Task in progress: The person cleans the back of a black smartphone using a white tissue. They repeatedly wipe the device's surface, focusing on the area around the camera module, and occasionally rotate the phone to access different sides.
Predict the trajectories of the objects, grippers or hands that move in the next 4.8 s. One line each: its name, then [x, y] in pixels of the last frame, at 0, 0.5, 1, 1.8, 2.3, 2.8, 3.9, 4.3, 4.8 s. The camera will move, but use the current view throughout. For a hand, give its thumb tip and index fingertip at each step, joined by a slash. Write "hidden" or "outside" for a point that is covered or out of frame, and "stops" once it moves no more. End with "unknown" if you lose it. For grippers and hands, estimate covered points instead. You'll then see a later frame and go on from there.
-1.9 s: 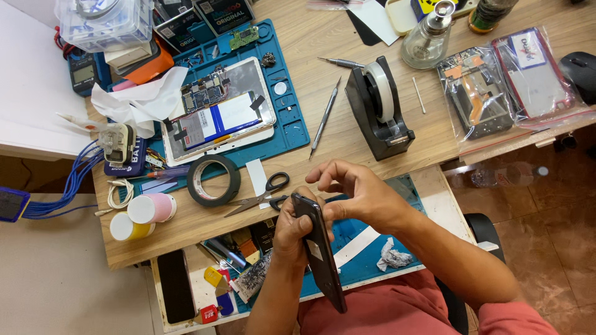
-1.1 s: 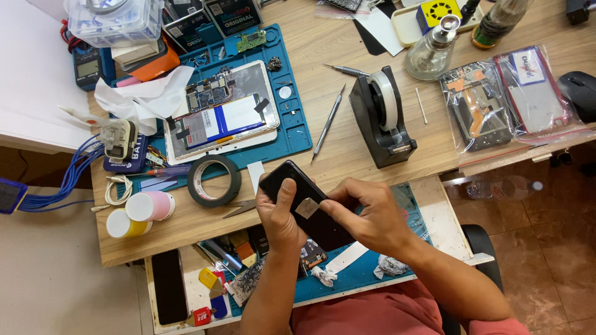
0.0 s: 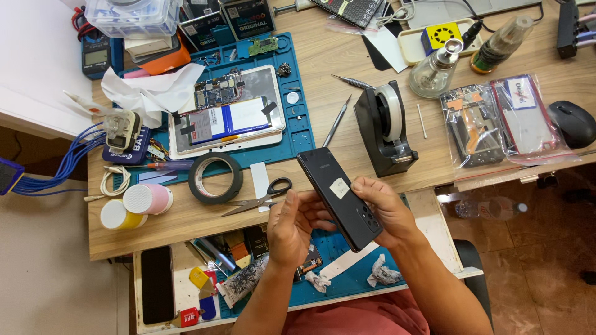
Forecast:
black smartphone: [340, 197] [335, 194] [333, 197] [327, 197] [323, 193] [323, 192] [324, 201] [326, 203] [329, 206]
left hand: [290, 195]/[324, 192] [322, 197]/[324, 196] [324, 201]/[322, 184] [338, 195]/[325, 182] [329, 189]/[317, 180] [324, 188]/[317, 181] [323, 194]/[317, 186] [336, 200]/[323, 187] [341, 204]/[328, 187]
right hand: [351, 187]/[353, 193] [353, 185]/[353, 192] [354, 192]/[356, 196] [407, 146]/[407, 142] [412, 147]/[410, 155] [410, 166]/[408, 172] [370, 183]/[363, 180] [365, 185]/[346, 149] [350, 186]/[333, 163]

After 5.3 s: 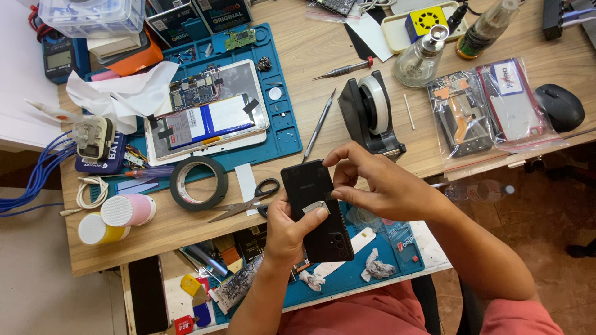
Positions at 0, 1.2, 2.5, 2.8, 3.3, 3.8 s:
black smartphone: [317, 211] [313, 209] [313, 222] [311, 220] [306, 217] [311, 215]
left hand: [329, 209]/[315, 193] [327, 211]/[312, 192] [318, 225]/[310, 196] [316, 217]/[307, 198] [304, 211]/[299, 201] [310, 210]/[304, 199]
right hand: [336, 190]/[324, 166] [332, 188]/[326, 189] [324, 206]/[317, 191] [329, 196]/[327, 156] [359, 263]/[319, 197] [372, 221]/[307, 190]

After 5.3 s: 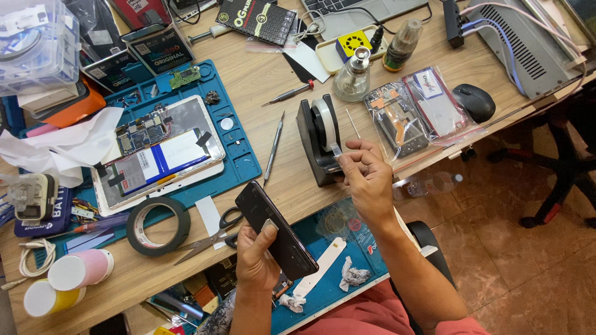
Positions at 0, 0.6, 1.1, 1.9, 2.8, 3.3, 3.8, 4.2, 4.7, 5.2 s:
left hand: [273, 228]/[265, 209] [271, 227]/[263, 222] [276, 221]/[264, 212] [279, 232]/[267, 220] [293, 231]/[276, 211] [297, 232]/[279, 209] [287, 229]/[279, 213] [291, 231]/[278, 210] [294, 232]/[276, 210] [297, 230]/[275, 210]
right hand: [341, 157]/[337, 161] [345, 179]/[344, 186] [292, 243]/[301, 189] [306, 227]/[309, 179] [307, 215]/[266, 185] [301, 218]/[263, 187] [305, 199]/[280, 163] [295, 217]/[265, 187] [297, 218]/[267, 193] [297, 223]/[280, 186]

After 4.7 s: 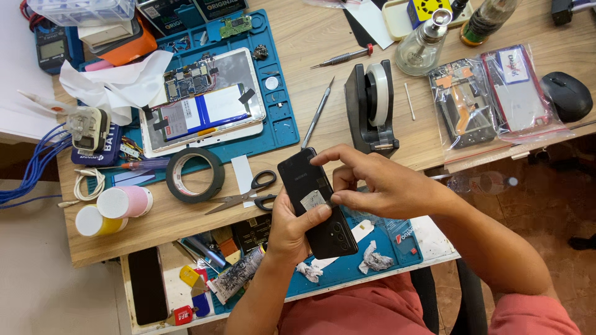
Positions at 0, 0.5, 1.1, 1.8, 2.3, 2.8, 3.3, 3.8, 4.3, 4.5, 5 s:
black smartphone: [317, 204] [316, 203] [313, 203] [311, 207] [311, 214] [300, 211] [303, 210] [296, 194] [322, 189] [322, 201] [302, 178]
left hand: [330, 208]/[315, 182] [333, 207]/[313, 182] [331, 208]/[312, 186] [327, 213]/[314, 188] [325, 220]/[313, 197] [301, 213]/[309, 204] [304, 212]/[306, 201] [300, 195]/[293, 186] [224, 184]/[295, 180] [310, 221]/[320, 197] [309, 187]/[299, 171]
right hand: [337, 194]/[310, 163] [335, 200]/[323, 158] [336, 191]/[327, 198] [332, 205]/[325, 207] [330, 215]/[321, 167] [348, 264]/[323, 216] [350, 244]/[307, 206] [313, 230]/[332, 176] [350, 186]/[358, 107] [342, 185]/[337, 107] [325, 196]/[328, 190]

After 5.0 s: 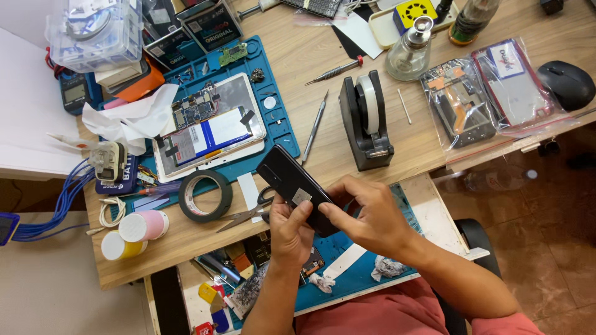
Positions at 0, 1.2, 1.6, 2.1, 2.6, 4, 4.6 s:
black smartphone: [299, 191] [309, 211] [312, 211] [315, 215] [325, 232] [326, 210] [312, 198]
left hand: [308, 199]/[298, 184] [309, 200]/[302, 197] [309, 201]/[302, 196] [307, 205]/[297, 185] [317, 219]/[313, 203] [316, 218]/[311, 187] [325, 197]/[310, 185]
right hand: [321, 207]/[323, 201] [346, 201]/[324, 214] [343, 208]/[327, 218] [331, 213]/[334, 218] [332, 222]/[337, 228] [338, 195]/[340, 208] [329, 185]/[334, 202]

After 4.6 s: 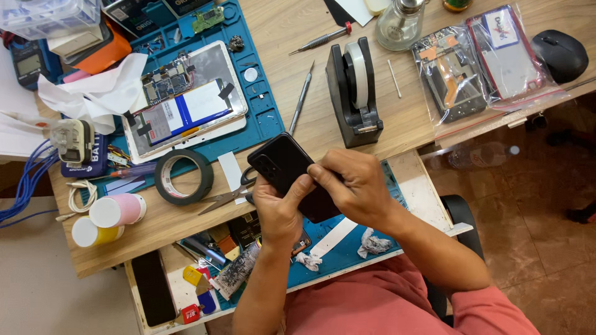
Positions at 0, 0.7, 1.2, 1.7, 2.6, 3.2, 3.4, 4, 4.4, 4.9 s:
black smartphone: [296, 178] [163, 181] [152, 204] [149, 211] [185, 198] [247, 175] [259, 174] [255, 170] stops
white tissue: [108, 88] [108, 88] [108, 88] [102, 87] [128, 61] [455, 16] [472, 8] [440, 9] [455, 9] outside
left hand: [310, 176]/[295, 164] [162, 175]/[146, 170] [141, 200]/[132, 187] [135, 208]/[130, 195] [175, 192]/[167, 170] [243, 168]/[237, 154] [254, 168]/[248, 151] [246, 157]/[249, 151] stops
right hand: [314, 163]/[320, 181] [361, 211]/[365, 222] [171, 99]/[172, 103] [111, 113]/[106, 116] outside outside outside outside outside outside

